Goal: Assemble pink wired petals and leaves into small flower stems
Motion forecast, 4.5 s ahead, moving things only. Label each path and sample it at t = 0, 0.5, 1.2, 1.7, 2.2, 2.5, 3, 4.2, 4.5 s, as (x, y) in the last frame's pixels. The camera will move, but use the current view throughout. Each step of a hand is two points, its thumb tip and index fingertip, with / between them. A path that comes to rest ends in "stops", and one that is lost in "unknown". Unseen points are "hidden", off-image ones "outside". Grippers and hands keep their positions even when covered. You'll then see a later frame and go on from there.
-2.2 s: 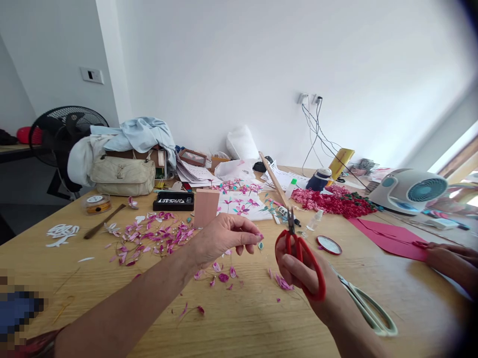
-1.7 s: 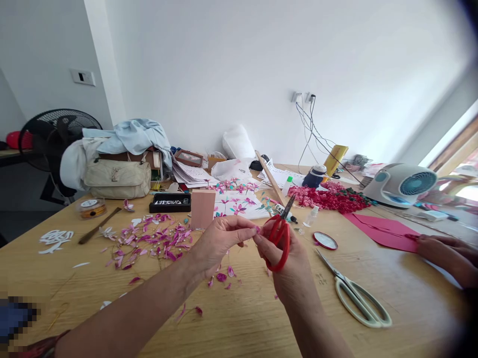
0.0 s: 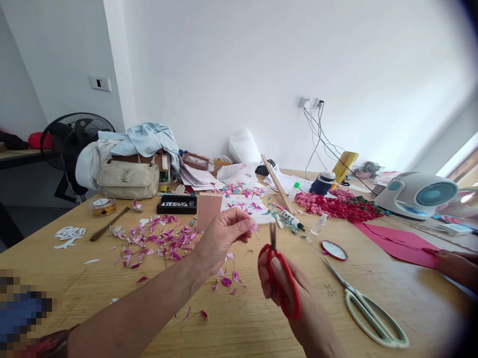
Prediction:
red-handled scissors: (280, 271) (284, 240) (303, 252) (305, 272) stops
pink wired petal: (255, 227) (260, 238) (253, 230) (260, 245) (279, 263) (290, 283) hidden hidden hidden
left hand: (258, 222)/(253, 227) (264, 231)/(262, 235) (261, 233)/(256, 235) (266, 241)/(263, 248) (276, 257)/(274, 252) (244, 247)/(244, 248) (244, 232)/(246, 236) (258, 239)/(252, 241) (251, 236)/(248, 242)
right hand: (270, 255)/(262, 266) (261, 237)/(270, 237) (299, 258)/(302, 260) (298, 258)/(298, 266) (279, 264)/(289, 280) (295, 284)/(300, 296) (255, 272)/(254, 277) (252, 243)/(255, 237) (249, 240)/(254, 238)

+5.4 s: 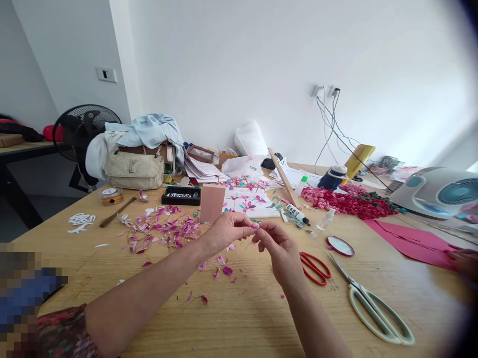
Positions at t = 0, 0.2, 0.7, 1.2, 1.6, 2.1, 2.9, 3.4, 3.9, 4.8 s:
pink wired petal: (256, 226) (256, 231) (255, 232) (253, 234) (283, 255) (291, 279) hidden hidden hidden hidden
pale pink wired petal: hidden hidden hidden hidden hidden hidden (220, 258) (248, 230) (248, 227) (244, 230)
left hand: (260, 229)/(253, 234) (260, 235)/(254, 240) (257, 228)/(254, 237) (256, 226)/(252, 236) (260, 226)/(257, 235) (247, 208)/(246, 214) (238, 189)/(234, 203) (242, 208)/(238, 217) (249, 226)/(246, 237) (246, 226)/(243, 233)
right hand: (259, 229)/(257, 230) (258, 230)/(258, 237) (257, 231)/(255, 236) (252, 235)/(254, 243) (282, 257)/(293, 271) (296, 268)/(293, 273) (226, 260)/(222, 262) (246, 224)/(249, 225) (244, 230)/(250, 223) (242, 233)/(245, 240)

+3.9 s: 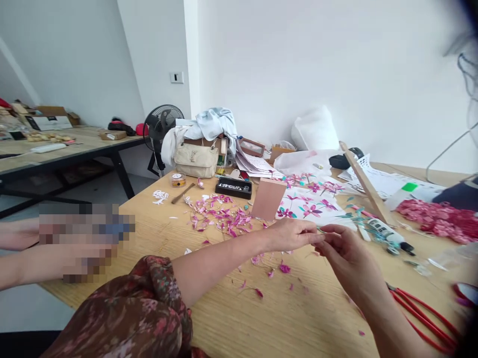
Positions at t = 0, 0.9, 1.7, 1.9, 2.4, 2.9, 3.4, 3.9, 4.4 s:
pale pink wired petal: (320, 233) (313, 236) (316, 238) (315, 241) (324, 245) (321, 236) (339, 240) (378, 310) hidden
left hand: (322, 232)/(315, 243) (316, 232)/(310, 238) (322, 226)/(309, 238) (323, 234)/(310, 244) (328, 243)/(332, 242) (328, 227)/(318, 237) (340, 241)/(331, 249) (327, 240)/(320, 244) (335, 205)/(330, 216)
right hand: (315, 236)/(320, 228) (311, 238)/(312, 247) (315, 240)/(318, 252) (313, 242)/(316, 252) (327, 247)/(321, 256) (325, 237)/(323, 247) (340, 246)/(340, 257) (394, 313)/(391, 326) (294, 267)/(292, 268)

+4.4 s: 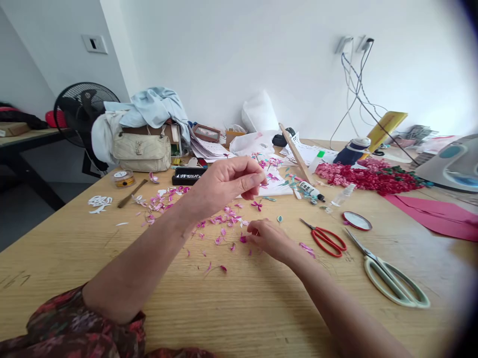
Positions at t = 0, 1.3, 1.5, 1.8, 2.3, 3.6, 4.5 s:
magenta wired petal: (243, 239) (267, 207) (264, 207) (259, 210) (255, 211) (307, 248) hidden
left hand: (265, 177)/(263, 187) (268, 207)/(267, 210) (265, 192)/(263, 205) (264, 196)/(258, 209) (261, 203)/(256, 213) (264, 184)/(263, 190) (246, 158)/(243, 175)
right hand: (251, 237)/(250, 238) (272, 198)/(270, 206) (272, 199)/(270, 205) (261, 209)/(261, 206) (257, 208)/(261, 218) (316, 248)/(314, 256) (251, 222)/(251, 224)

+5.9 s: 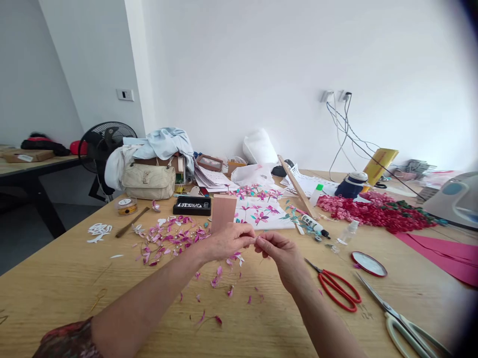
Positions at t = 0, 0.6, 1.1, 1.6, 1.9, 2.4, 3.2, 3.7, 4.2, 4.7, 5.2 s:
pale pink wired petal: (255, 239) (255, 237) (257, 237) (256, 237) (254, 239) (255, 240) (257, 242) (315, 282) (315, 296) hidden hidden
left hand: (255, 240)/(252, 248) (257, 239)/(251, 246) (258, 236)/(251, 244) (257, 237)/(253, 246) (254, 234)/(249, 245) (254, 238)/(249, 248) (256, 239)/(252, 250) (264, 230)/(264, 240) (250, 216)/(246, 226) (218, 183)/(218, 191) (225, 191)/(223, 198)
right hand: (257, 238)/(256, 244) (258, 236)/(256, 241) (261, 233)/(260, 239) (258, 239)/(259, 246) (256, 237)/(255, 241) (250, 242)/(253, 248) (254, 245)/(260, 253) (316, 284)/(332, 299) (323, 289)/(326, 295) (250, 242)/(247, 246) (244, 236)/(242, 242)

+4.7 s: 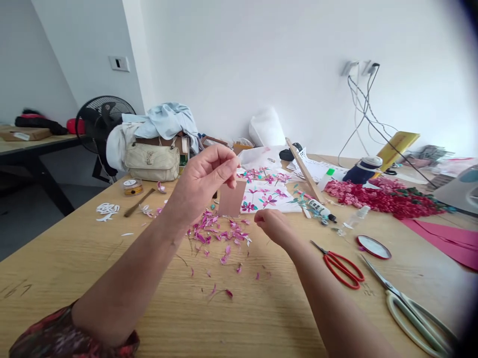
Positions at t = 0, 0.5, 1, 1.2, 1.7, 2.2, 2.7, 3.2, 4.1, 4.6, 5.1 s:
pink wired petal: hidden (247, 218) (269, 221) (270, 221) (274, 217) (272, 222) (269, 224) (274, 225) (322, 275) hidden hidden
left hand: (239, 160)/(238, 170) (246, 169)/(243, 177) (267, 210)/(269, 220) (273, 221)/(270, 223) (280, 219)/(273, 219) (274, 219)/(266, 230) (267, 211)/(265, 223) (274, 222)/(270, 232) (273, 209)/(263, 223) (252, 175)/(245, 189) (233, 156)/(231, 175)
right hand: (259, 224)/(255, 228) (252, 218)/(250, 223) (273, 217)/(272, 221) (271, 218)/(270, 224) (275, 217)/(273, 220) (268, 224)/(271, 225) (268, 225)/(270, 232) (274, 231)/(277, 239) (331, 277)/(333, 288) (300, 242)/(295, 246) (246, 222)/(246, 222)

